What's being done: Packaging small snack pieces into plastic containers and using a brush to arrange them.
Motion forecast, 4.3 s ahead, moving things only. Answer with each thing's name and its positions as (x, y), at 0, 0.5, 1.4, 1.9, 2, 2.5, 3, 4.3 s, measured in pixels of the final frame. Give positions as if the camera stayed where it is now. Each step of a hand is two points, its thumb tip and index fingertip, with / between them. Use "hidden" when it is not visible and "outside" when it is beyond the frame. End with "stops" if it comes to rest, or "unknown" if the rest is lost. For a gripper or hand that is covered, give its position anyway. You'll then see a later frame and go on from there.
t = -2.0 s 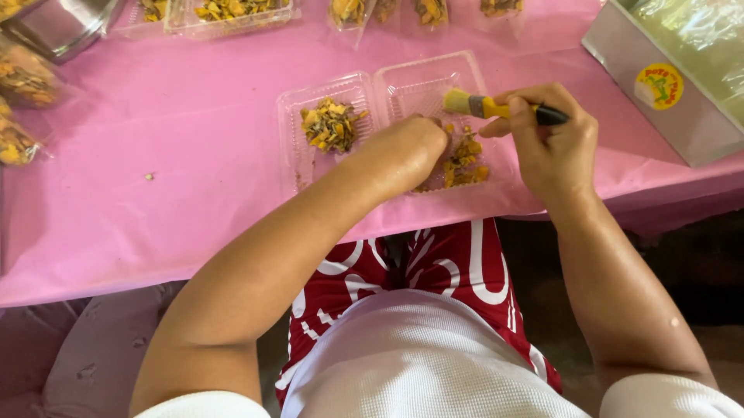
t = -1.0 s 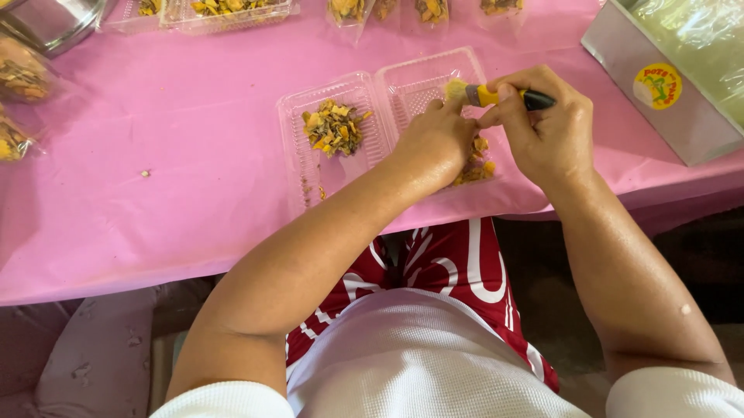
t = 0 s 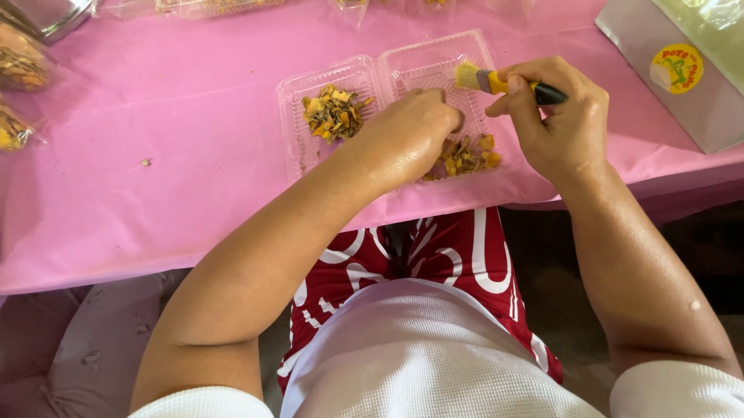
yellow brush with black tip: (507, 84) (504, 88) (485, 83) (477, 83) (477, 83) (511, 84) (518, 141) (539, 123)
bunch of yellow snack pieces: (458, 156) (474, 156) (460, 148) (455, 150) (454, 151) (434, 117) (422, 90) (426, 94)
left hand: (433, 147)/(433, 157) (441, 166)/(450, 168) (424, 150)/(445, 160) (446, 154)/(448, 165) (445, 150)/(446, 157) (427, 125)/(443, 125) (429, 96)/(428, 79) (425, 105)/(428, 82)
right hand: (516, 76)/(504, 81) (513, 80)/(502, 86) (495, 73)/(488, 82) (487, 72)/(479, 84) (487, 72)/(479, 85) (531, 65)/(515, 72) (543, 130)/(532, 139) (567, 109)/(558, 117)

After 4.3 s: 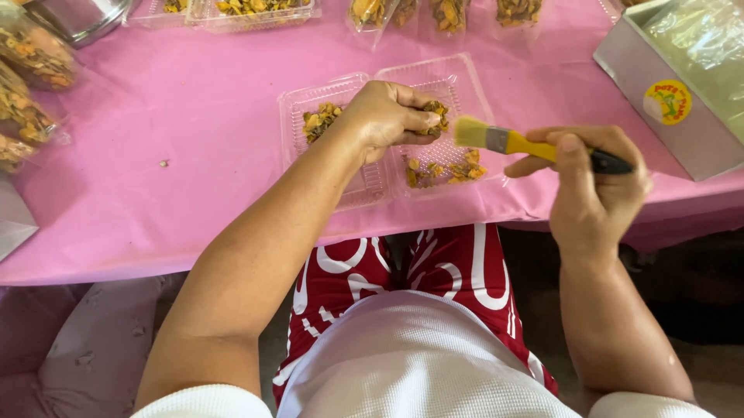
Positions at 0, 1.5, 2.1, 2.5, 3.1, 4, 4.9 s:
yellow brush with black tip: (538, 147) (548, 152) (497, 116) (473, 157) (535, 129) (465, 118) (468, 116)
bunch of yellow snack pieces: (462, 170) (462, 170) (462, 170) (462, 170) (462, 170) (451, 179) (436, 190)
left hand: (432, 127)/(435, 107) (345, 108)/(357, 108) (404, 177)/(409, 187) (415, 204)/(425, 199) (410, 203)/(427, 189) (457, 172)/(451, 186) (441, 187)/(458, 206)
right hand: (563, 136)/(555, 143) (572, 143)/(561, 150) (504, 111)/(492, 111) (473, 166)/(456, 157) (550, 131)/(558, 86) (468, 128)/(472, 98) (474, 127)/(473, 105)

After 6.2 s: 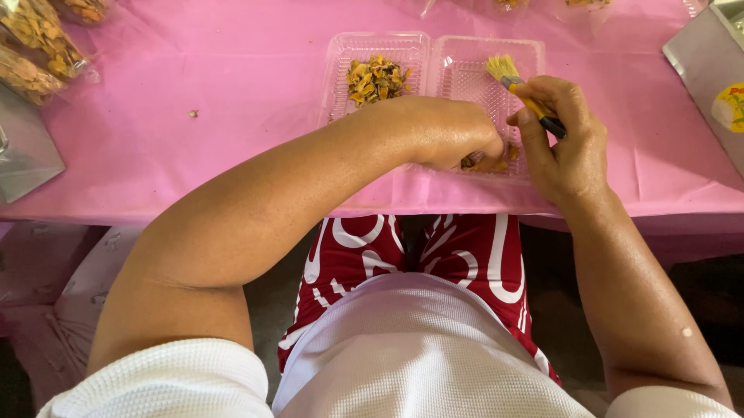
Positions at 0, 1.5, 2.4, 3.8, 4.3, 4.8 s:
yellow brush with black tip: (525, 96) (596, 94) (615, 126) (491, 105) stops
bunch of yellow snack pieces: (485, 160) (480, 86) (433, 43) hidden hidden hidden
left hand: (435, 146)/(467, 177) (487, 93)/(495, 88) (435, 30)/(442, 22) (431, 103)/(454, 89) (438, 101)/(462, 91) (454, 121)/(453, 111)
right hand: (526, 110)/(525, 89) (619, 97)/(601, 87) (673, 120)/(640, 131) outside/(540, 389) unknown

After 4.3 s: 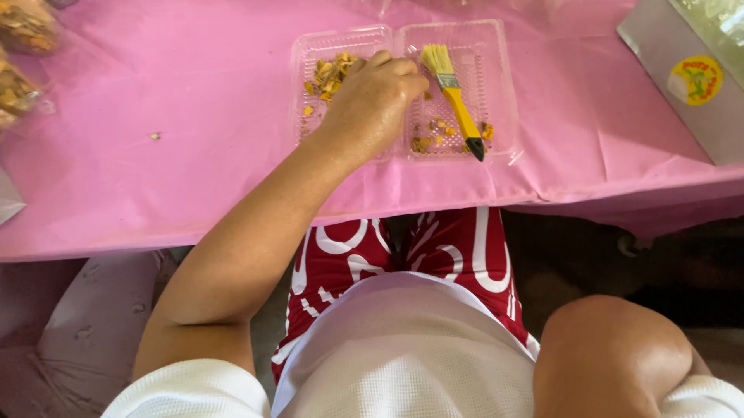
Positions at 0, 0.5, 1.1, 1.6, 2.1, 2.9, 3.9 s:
yellow brush with black tip: (455, 100) (455, 100) (477, 94) (481, 80) (485, 76) stops
clear plastic clamshell container: (400, 93) (400, 93) (400, 93) (387, 92) (385, 92) (384, 88) (392, 80)
left hand: (401, 99)/(424, 87) (419, 117)/(418, 107) (418, 123)/(416, 134) (438, 131)/(454, 134) (453, 137)/(468, 150) (431, 141)/(444, 163) (397, 131)/(406, 141)

